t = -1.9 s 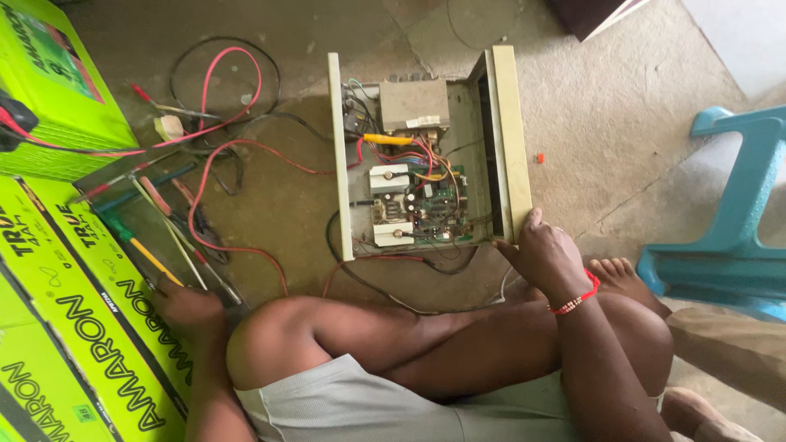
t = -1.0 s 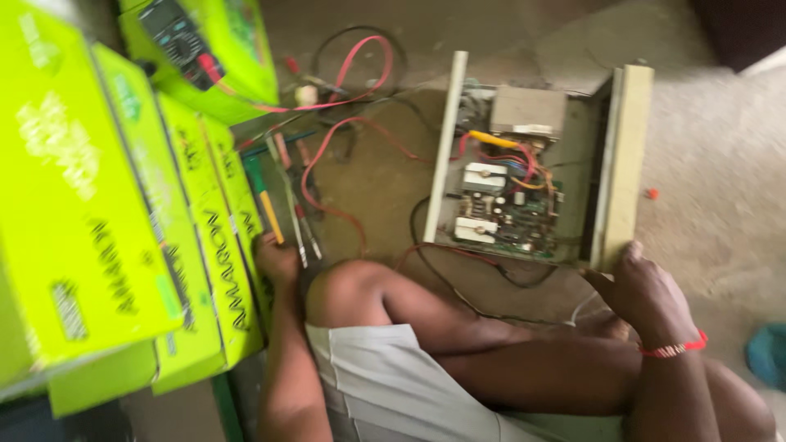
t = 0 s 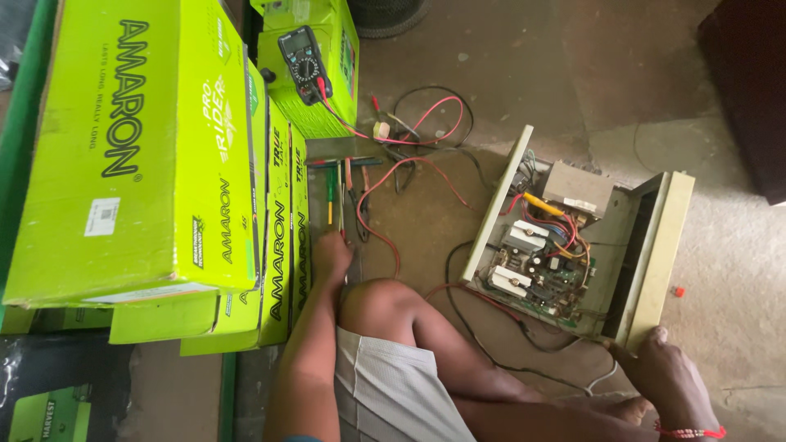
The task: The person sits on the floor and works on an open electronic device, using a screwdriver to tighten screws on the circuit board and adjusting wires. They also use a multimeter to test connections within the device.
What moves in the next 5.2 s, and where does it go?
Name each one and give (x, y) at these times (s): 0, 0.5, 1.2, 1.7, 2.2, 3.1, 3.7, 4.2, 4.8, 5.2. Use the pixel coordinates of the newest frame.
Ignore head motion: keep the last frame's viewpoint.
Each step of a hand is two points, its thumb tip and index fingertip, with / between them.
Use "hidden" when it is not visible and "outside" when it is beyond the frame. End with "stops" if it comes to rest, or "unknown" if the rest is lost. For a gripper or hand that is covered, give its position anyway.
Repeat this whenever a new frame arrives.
T-handle socket wrench with red bands: (341, 200) (337, 202) (341, 193) (347, 190) (336, 195) (338, 303) (344, 269) (387, 286) (672, 274) (690, 277)
left hand: (352, 244)/(341, 244) (341, 241)/(335, 238) (348, 197)/(348, 202) (355, 197)/(358, 205) (349, 215)/(349, 220) (347, 301)/(345, 302) (369, 264)/(377, 256) (457, 302)/(448, 304) (604, 355)/(597, 346) (579, 285)/(599, 266)
right hand: (608, 341)/(660, 344) (612, 343)/(665, 347) (609, 339)/(667, 341) (610, 342)/(664, 344) (609, 345)/(658, 345) (614, 362)/(658, 360) (611, 345)/(658, 345) (626, 365)/(653, 344) (776, 371)/(768, 302) (746, 249)/(711, 213)

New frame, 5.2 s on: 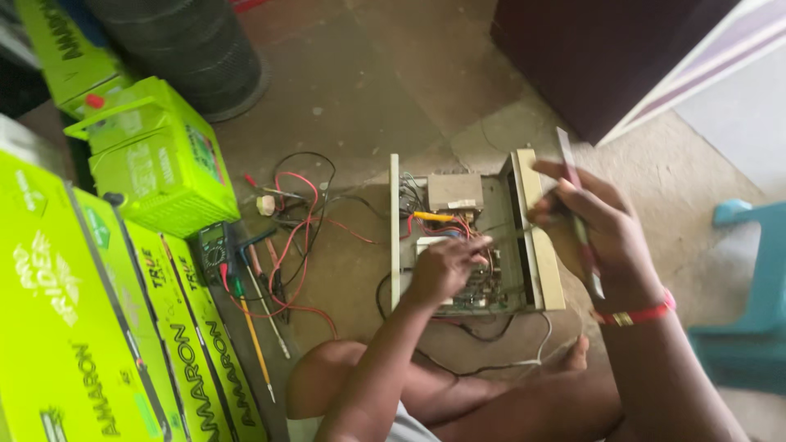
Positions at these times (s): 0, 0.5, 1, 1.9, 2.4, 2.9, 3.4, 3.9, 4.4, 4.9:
T-handle socket wrench with red bands: (550, 221) (480, 181) (471, 179) (472, 185) (474, 176) (459, 176) (470, 201) (458, 192) stops
left hand: (481, 259)/(488, 237) (455, 223)/(457, 208) (454, 219)/(455, 205) (453, 221)/(457, 209) (448, 221)/(456, 210) (446, 225)/(451, 218) (458, 235)/(455, 221) (429, 235)/(428, 196) (425, 235)/(436, 206) (425, 236)/(435, 208)
right hand: (567, 186)/(539, 164) (471, 134)/(456, 124) (458, 135)/(446, 123) (465, 139)/(458, 130) (469, 149)/(471, 136) (436, 160)/(448, 147) (445, 172)/(458, 165) (441, 173)/(456, 166) (433, 177)/(452, 170) (435, 185)/(452, 174)

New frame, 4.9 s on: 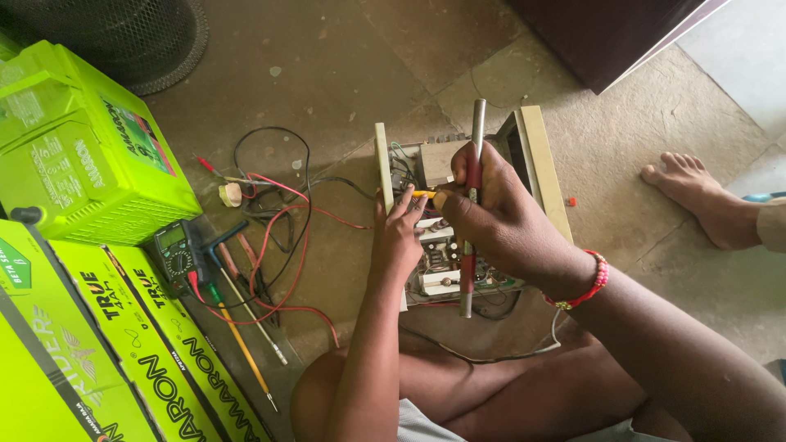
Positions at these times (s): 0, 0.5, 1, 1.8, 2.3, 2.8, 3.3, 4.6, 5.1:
T-handle socket wrench with red bands: (467, 211) (469, 206) (482, 174) (504, 179) (482, 196) (485, 199) (520, 192) (505, 192) (509, 184)
right hand: (443, 201)/(461, 183) (445, 225)/(460, 202) (489, 204)/(481, 201) (561, 165)/(541, 121) (471, 165)/(466, 163) (486, 189)/(465, 171) (563, 184)/(571, 130) (516, 172)/(515, 137) (572, 144)/(527, 131)

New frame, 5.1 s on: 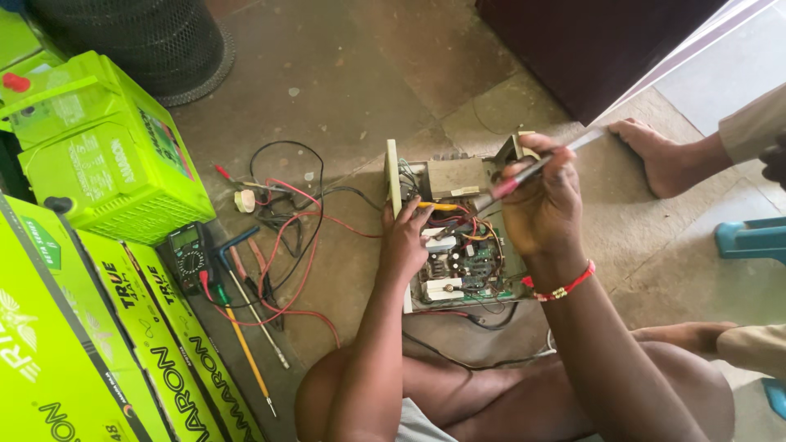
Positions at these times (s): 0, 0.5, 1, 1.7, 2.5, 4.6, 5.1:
T-handle socket wrench with red bands: (510, 190) (485, 200) (599, 230) (541, 270) (515, 267) (509, 289) (524, 276)
left hand: (422, 239)/(431, 206) (422, 238)/(432, 205) (429, 238)/(436, 216) (434, 231)/(428, 229) (438, 236)/(434, 225) (434, 228)/(427, 220) (435, 226)/(430, 227)
right hand: (565, 156)/(526, 144) (492, 207)/(483, 200) (639, 212)/(642, 185) (565, 268)/(553, 234) (541, 255)/(517, 229) (498, 308)/(511, 305) (561, 298)/(544, 291)

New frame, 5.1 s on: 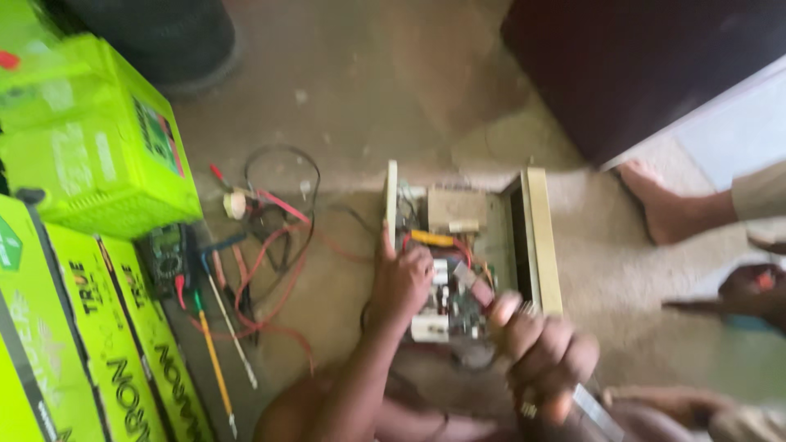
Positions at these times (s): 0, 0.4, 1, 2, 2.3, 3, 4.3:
T-handle socket wrench with red bands: (522, 346) (515, 334) (502, 377) (519, 356) (533, 350) (517, 347) (527, 364)
right hand: (561, 380)/(542, 365) (604, 355)/(560, 359) (483, 373)/(457, 351) (525, 406)/(511, 369) (595, 396)/(561, 354) (593, 308)/(550, 303) (473, 405)/(467, 377)

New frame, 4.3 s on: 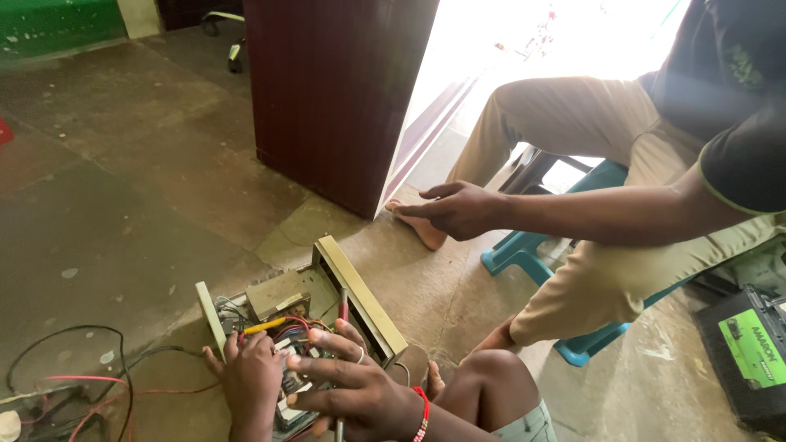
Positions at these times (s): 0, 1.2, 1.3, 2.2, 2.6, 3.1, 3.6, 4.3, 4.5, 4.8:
T-handle socket wrench with red bands: (334, 368) (323, 366) (320, 371) (342, 377) (339, 393) (337, 374) (327, 357) (324, 359) (317, 357) (315, 343)
left hand: (283, 353)/(269, 350) (274, 346)/(264, 357) (274, 347)/(265, 357) (206, 395)/(203, 411) (206, 403)/(199, 405) (215, 391)/(205, 395) (305, 408)/(297, 394) (312, 393)/(311, 376) (307, 395)/(308, 377) (310, 388)/(299, 383)
right hand: (311, 426)/(297, 408) (310, 412)/(298, 400) (300, 417)/(295, 402) (347, 400)/(347, 377) (341, 420)/(342, 398) (363, 398)/(354, 372) (386, 330)/(350, 323) (338, 318)/(309, 354) (328, 319)/(303, 344) (317, 356)/(298, 353)

